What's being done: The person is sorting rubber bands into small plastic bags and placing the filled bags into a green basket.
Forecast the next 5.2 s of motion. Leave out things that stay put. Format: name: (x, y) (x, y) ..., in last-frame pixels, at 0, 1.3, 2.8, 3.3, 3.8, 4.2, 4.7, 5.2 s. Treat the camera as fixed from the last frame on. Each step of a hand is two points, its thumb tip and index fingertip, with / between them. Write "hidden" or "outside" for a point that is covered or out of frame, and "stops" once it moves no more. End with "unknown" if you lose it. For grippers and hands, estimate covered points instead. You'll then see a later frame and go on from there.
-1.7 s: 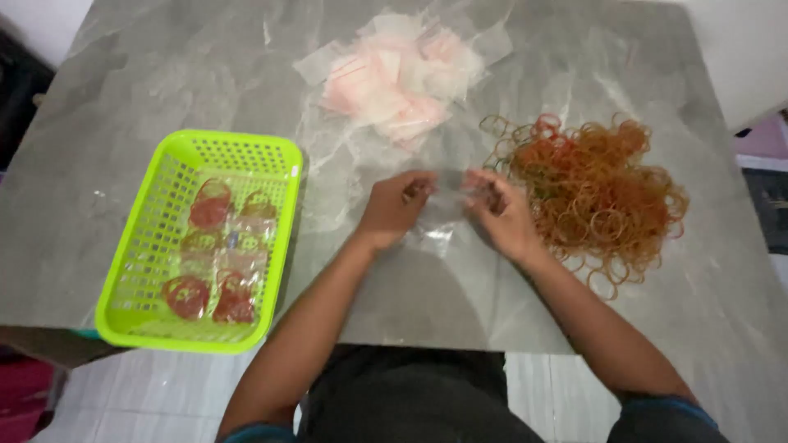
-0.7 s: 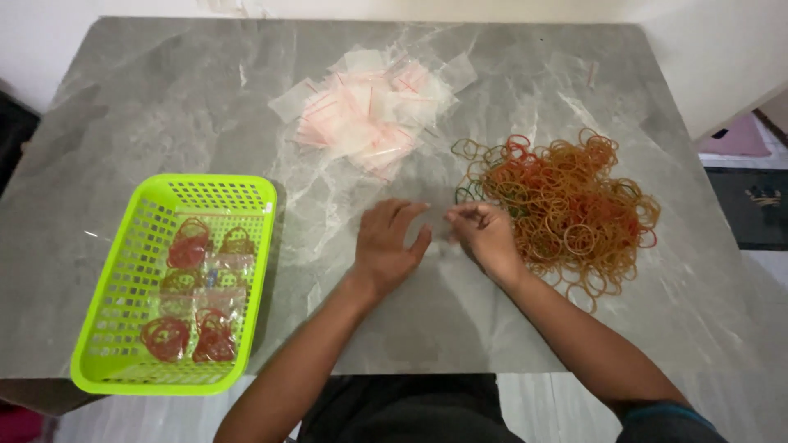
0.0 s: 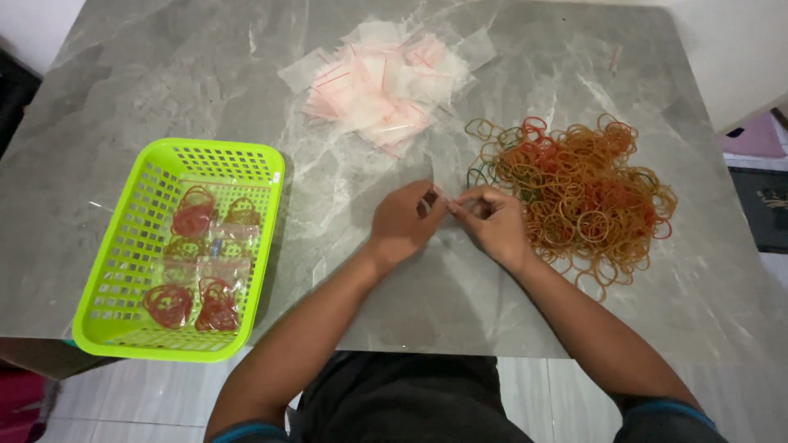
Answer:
small clear zip bag: (438, 197) (444, 208) (450, 210) (449, 213) (448, 206) (461, 206) (461, 210) (467, 183)
left hand: (442, 198)/(438, 205) (456, 213)/(445, 205) (446, 216)/(441, 214) (437, 210)/(440, 206) (438, 201)/(443, 194) (466, 225)/(467, 183) (468, 237)/(472, 188) (490, 201)/(473, 148)
right hand: (451, 206)/(456, 197) (454, 207)/(452, 200) (460, 208)/(454, 203) (459, 201)/(459, 203) (460, 193)/(466, 193) (458, 210)/(461, 201) (469, 227)/(465, 211) (523, 206)/(521, 196)

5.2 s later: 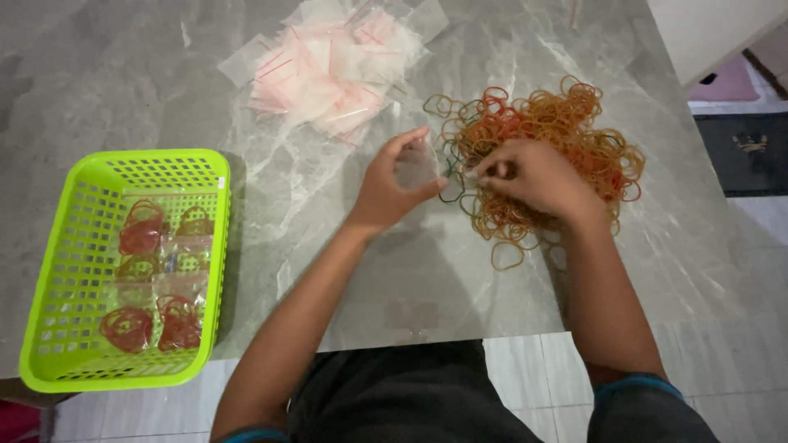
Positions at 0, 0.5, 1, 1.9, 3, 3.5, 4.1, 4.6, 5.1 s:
small clear zip bag: (421, 166) (388, 180) (391, 189) (393, 198) (379, 198) (384, 202) (389, 203) (396, 201) (409, 213)
green rubber band: (451, 180) (451, 180) (444, 186) (436, 183) (422, 180) (418, 204) (429, 202) stops
left hand: (446, 182)/(425, 128) (381, 156)/(406, 143) (381, 163)/(412, 154) (392, 176)/(426, 174) (370, 177)/(409, 169) (380, 180)/(426, 182) (389, 175)/(430, 183) (389, 175)/(424, 184) (419, 187)/(446, 205)
right hand: (483, 183)/(481, 173) (446, 180)/(448, 178) (446, 177)/(443, 176) (446, 175)/(442, 165) (451, 175)/(435, 176) (440, 211)/(435, 213) (439, 204)/(437, 210) (449, 197)/(452, 206) (436, 190)/(449, 206)

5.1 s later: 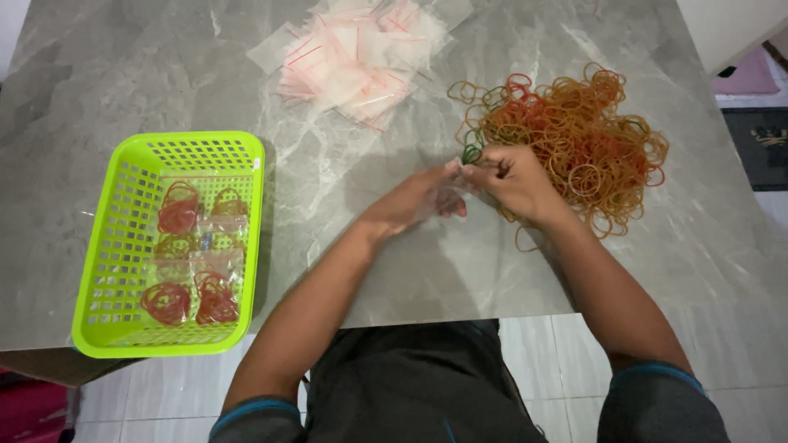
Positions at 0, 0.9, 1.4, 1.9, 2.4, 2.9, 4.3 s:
small clear zip bag: (443, 192) (448, 196) (452, 197) (461, 155) (463, 157) (462, 158) (447, 194)
green rubber band: (473, 170) (451, 198) (450, 200) (461, 163) (461, 167) (458, 169) (441, 208)
left hand: (456, 165)/(480, 184) (471, 170)/(471, 200) (473, 172)/(481, 194) (458, 170)/(454, 165) (463, 170)/(451, 177) (467, 163)/(461, 173) (429, 144)/(482, 172)
right hand: (470, 169)/(483, 185) (457, 193)/(458, 202) (465, 196)/(458, 190) (486, 144)/(488, 138) (487, 142)/(485, 137) (489, 138)/(488, 135) (547, 120)/(544, 123)

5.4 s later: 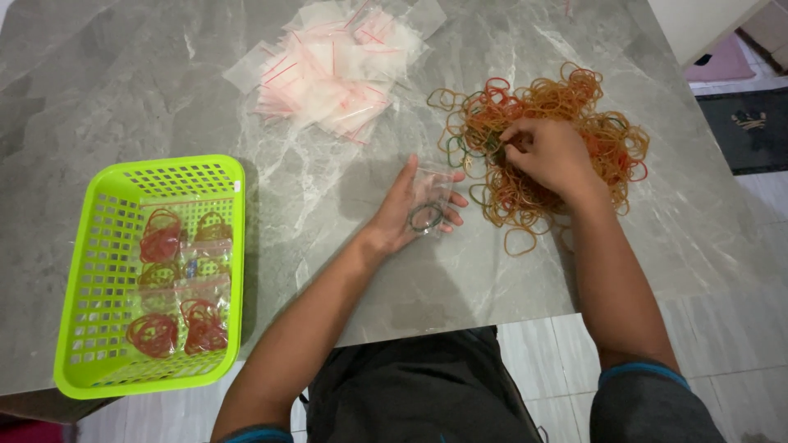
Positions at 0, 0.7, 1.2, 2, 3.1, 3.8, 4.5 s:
small clear zip bag: (430, 203) (431, 202) (428, 202) (414, 186) (415, 188) (416, 189) (431, 201)
green rubber band: (426, 218) (426, 217) (425, 216) (411, 201) (412, 203) (411, 204) (422, 217)
green rubber band: (491, 144) (489, 143) (487, 146) (459, 156) (459, 163) (448, 190) (453, 185)
left hand: (407, 154)/(462, 178) (409, 154)/(462, 180) (407, 154)/(462, 179) (373, 148)/(438, 146) (371, 151)/(442, 157) (377, 151)/(447, 158) (430, 166)/(465, 189)
right hand: (509, 153)/(506, 142) (486, 150)/(492, 148) (492, 140)/(491, 134) (471, 154)/(467, 152) (476, 151)/(463, 145) (453, 200)/(457, 205) (452, 177)/(459, 181)

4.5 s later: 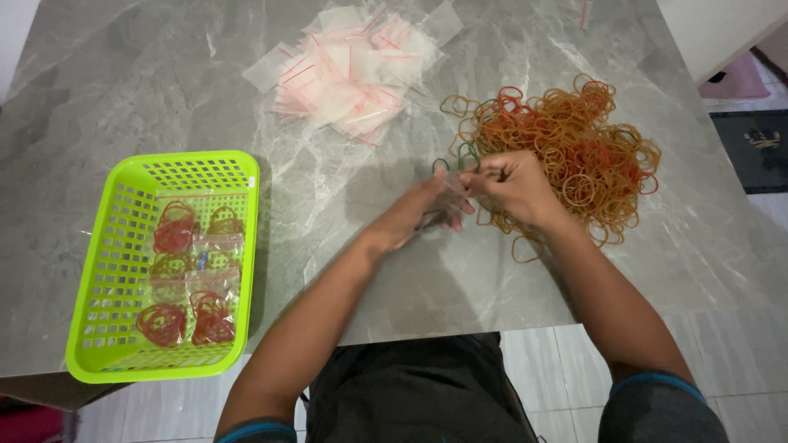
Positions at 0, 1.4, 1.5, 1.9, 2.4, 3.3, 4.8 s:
small clear zip bag: (441, 203) (450, 216) (450, 217) (434, 195) (429, 188) (414, 181) (426, 190)
green rubber band: (431, 219) hidden hidden (425, 214) (420, 207) (412, 200) (420, 206)
green rubber band: (463, 188) (450, 219) (450, 221) (433, 199) (426, 191) (410, 185) (420, 192)
green rubber band: (440, 169) (440, 169) (440, 169) (440, 169) (444, 175) (451, 186) (457, 181)
left hand: (441, 169)/(475, 193) (469, 189)/(471, 215) (463, 193)/(470, 218) (420, 154)/(467, 177) (400, 148)/(456, 162) (378, 143)/(438, 151) (396, 148)/(457, 164)
right hand: (462, 181)/(469, 184) (443, 236)/(439, 235) (445, 239)/(440, 235) (501, 145)/(494, 132) (503, 146)/(500, 140) (452, 187)/(452, 181) (463, 172)/(455, 163)

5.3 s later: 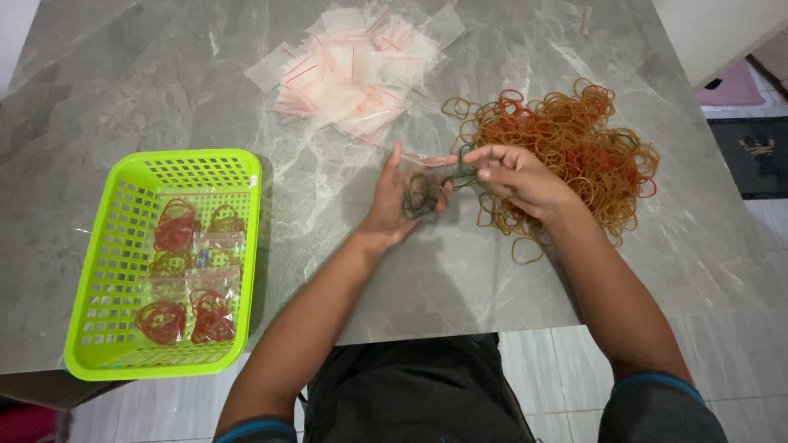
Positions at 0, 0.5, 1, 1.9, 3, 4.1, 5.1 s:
small clear zip bag: (422, 188) (426, 190) (414, 181) (431, 191) (460, 211) (441, 201) (438, 201)
green rubber band: (417, 203) (421, 206) (410, 197) (423, 208) hidden (432, 216) (431, 218)
green rubber band: (419, 190) (422, 192) (412, 183) (426, 196) hidden (438, 205) (437, 207)
green rubber band: (463, 174) (462, 171) (455, 186) (477, 169) (463, 214) (443, 199) (440, 200)
left hand: (393, 144)/(457, 159) (397, 145)/(459, 161) (380, 139)/(444, 150) (410, 146)/(465, 172) (466, 186)/(466, 215) (434, 155)/(466, 184) (433, 157)/(467, 181)
right hand: (479, 177)/(468, 160) (477, 159)/(473, 158) (469, 188)/(461, 181) (479, 156)/(479, 166) (452, 229)/(448, 230) (479, 154)/(470, 145) (483, 167)/(481, 159)

